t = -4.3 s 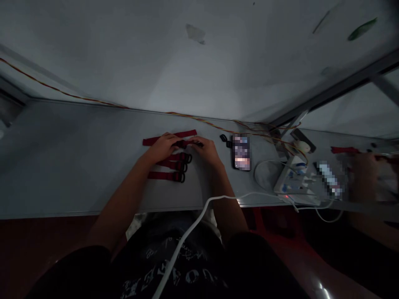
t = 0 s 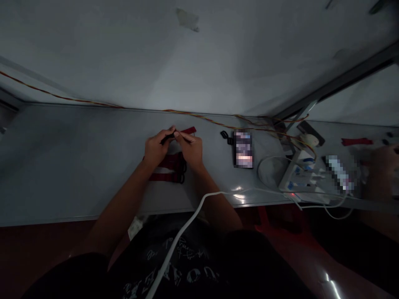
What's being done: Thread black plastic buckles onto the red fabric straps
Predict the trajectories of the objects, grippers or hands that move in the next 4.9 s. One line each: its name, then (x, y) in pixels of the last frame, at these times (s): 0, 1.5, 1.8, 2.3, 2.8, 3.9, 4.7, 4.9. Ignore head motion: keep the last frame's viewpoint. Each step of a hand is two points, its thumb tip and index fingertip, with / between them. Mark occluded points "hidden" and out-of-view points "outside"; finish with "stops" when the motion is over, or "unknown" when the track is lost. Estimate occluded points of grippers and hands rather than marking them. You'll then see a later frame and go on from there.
red fabric strap with black buckles: (171, 136) (172, 137) (173, 139) (173, 140) (176, 143) (171, 142) stops
red fabric strap: (184, 132) (184, 132) (184, 132) (184, 132) (184, 132) (184, 132) (170, 131) (169, 132)
left hand: (172, 137)/(175, 130) (175, 139)/(175, 135) (175, 141)/(172, 140) (175, 144)/(176, 132) (175, 147)/(183, 131) (166, 174)/(172, 167) (185, 131)/(186, 126) (185, 130)/(185, 128)
right hand: (174, 133)/(172, 131) (178, 138)/(178, 131) (174, 146)/(175, 133) (173, 147)/(172, 138) (178, 150)/(174, 138) (175, 154)/(172, 152) (223, 140)/(217, 133) (219, 142)/(213, 135)

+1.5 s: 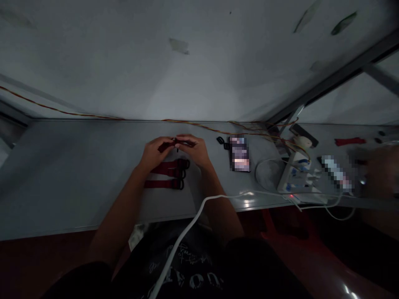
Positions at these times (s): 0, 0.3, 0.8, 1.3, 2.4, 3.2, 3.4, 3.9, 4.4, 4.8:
red fabric strap: (169, 140) (169, 140) (169, 140) (169, 140) (169, 140) (168, 139) (167, 141) (168, 139) (181, 136) (185, 138)
black plastic slider buckle: (220, 140) (220, 140) (220, 140) (220, 140) (220, 140) (220, 140) (220, 140) (209, 139) (191, 132) (192, 134)
left hand: (174, 147)/(174, 143) (174, 148)/(171, 147) (174, 151)/(174, 140) (174, 154)/(181, 139) (166, 181)/(172, 173) (183, 139)/(184, 134) (183, 138)/(183, 136) (185, 135)/(183, 138) (189, 135)/(187, 138) (192, 141)/(187, 140)
right hand: (176, 146)/(176, 139) (173, 153)/(173, 141) (172, 155)/(171, 146) (177, 157)/(173, 146) (174, 161)/(171, 159) (219, 146)/(214, 140) (216, 148)/(210, 142) (204, 143)/(203, 139) (192, 136)/(190, 135) (191, 141)/(191, 139)

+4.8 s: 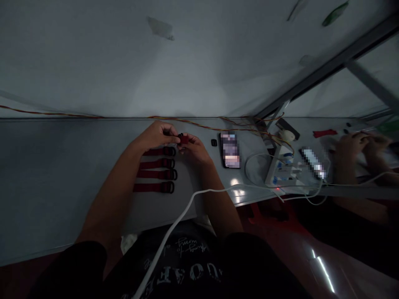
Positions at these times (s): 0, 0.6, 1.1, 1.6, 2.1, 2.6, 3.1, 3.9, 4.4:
red fabric strap: (174, 139) (176, 136) (177, 137) (181, 140) (178, 134) (175, 139) (179, 140) (174, 140) (158, 129)
black plastic slider buckle: (181, 137) (188, 137) (187, 136) (183, 139) (194, 133) (197, 140) (197, 140) (197, 140) hidden
black plastic loop buckle: (214, 143) (214, 143) (214, 143) (214, 143) (214, 143) (212, 142) (203, 153) (150, 123) (149, 123)
left hand: (181, 141)/(177, 140) (180, 138)/(179, 138) (181, 138)/(179, 138) (182, 142)/(178, 139) (172, 137)/(170, 135) (159, 139)/(156, 134) (176, 141)/(176, 136) (156, 122)/(156, 118) (152, 120)/(152, 116)
right hand: (180, 142)/(181, 139) (186, 138)/(184, 137) (188, 138)/(186, 137) (183, 142)/(182, 140) (195, 135)/(194, 133) (212, 145)/(210, 142) (204, 155)/(206, 155) (155, 144)/(156, 137) (155, 128)/(154, 132)

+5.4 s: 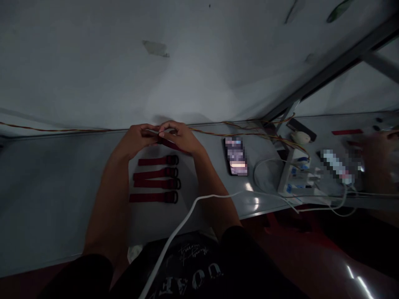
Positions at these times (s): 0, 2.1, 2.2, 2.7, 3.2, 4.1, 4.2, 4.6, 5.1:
red fabric strap: (164, 140) (146, 147) (148, 148) (165, 146) (160, 138) (166, 133) (164, 132) (163, 126) (161, 129)
black plastic loop buckle: (156, 133) (164, 142) hidden hidden hidden hidden hidden hidden hidden
left hand: (163, 141)/(161, 131) (133, 150)/(126, 148) (136, 149)/(133, 146) (166, 149)/(169, 143) (163, 127)/(164, 124) (166, 126)/(168, 122) (166, 125)/(167, 123) (163, 128)/(159, 124) (160, 127)/(157, 129)
right hand: (158, 133)/(161, 133) (158, 149)/(158, 145) (161, 145)/(161, 141) (177, 142)/(174, 142) (163, 124)/(165, 124) (164, 118)/(170, 122) (163, 118)/(169, 120) (161, 124)/(165, 123) (155, 131)/(149, 121)

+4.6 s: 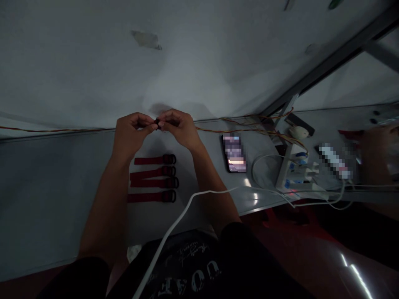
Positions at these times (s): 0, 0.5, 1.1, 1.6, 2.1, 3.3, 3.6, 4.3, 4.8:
red fabric strap: (157, 124) (156, 127) (154, 123) (149, 119) (148, 117) (144, 116) (147, 117) (148, 117) (163, 142)
black plastic slider buckle: (157, 122) (152, 126) (155, 123) (154, 120) (154, 120) (149, 111) (150, 113) (157, 118) (162, 145)
left hand: (158, 126)/(153, 122) (154, 125)/(152, 127) (147, 118)/(152, 125) (145, 112)/(151, 116) (147, 114)/(147, 120) (152, 121)/(146, 119) (151, 119)/(146, 120) (156, 126)/(152, 124) (165, 149)/(162, 146)
right hand: (155, 122)/(159, 121) (149, 130)/(143, 119) (144, 131)/(145, 116) (148, 127)/(147, 111) (145, 127)/(153, 120) (149, 121)/(146, 115) (148, 122)/(153, 121) (151, 119)/(158, 124) (159, 144)/(166, 146)

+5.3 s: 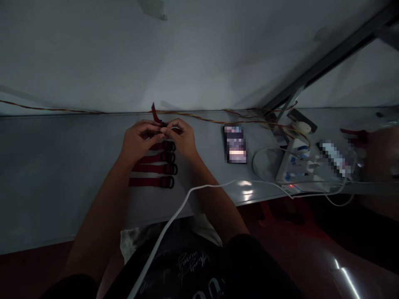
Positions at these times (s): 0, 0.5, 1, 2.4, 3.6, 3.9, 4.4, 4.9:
red fabric strap: (157, 119) (159, 127) (158, 126) (162, 128) (159, 136) (159, 138) (159, 137) (158, 134)
black plastic slider buckle: (162, 125) (159, 127) (158, 125) (163, 126) (159, 136) (159, 139) (159, 138) (158, 134)
left hand: (165, 134)/(162, 131) (161, 132)/(160, 127) (159, 130)/(156, 124) (162, 132)/(159, 128) (158, 139)/(151, 135) (157, 140)/(152, 136) (157, 139)/(153, 135) (156, 132)/(155, 130)
right hand: (160, 126)/(167, 130) (160, 126)/(167, 129) (159, 131)/(164, 129) (160, 128)/(167, 124) (162, 138)/(158, 130) (162, 139)/(156, 132) (163, 138)/(158, 131) (159, 133)/(159, 128)

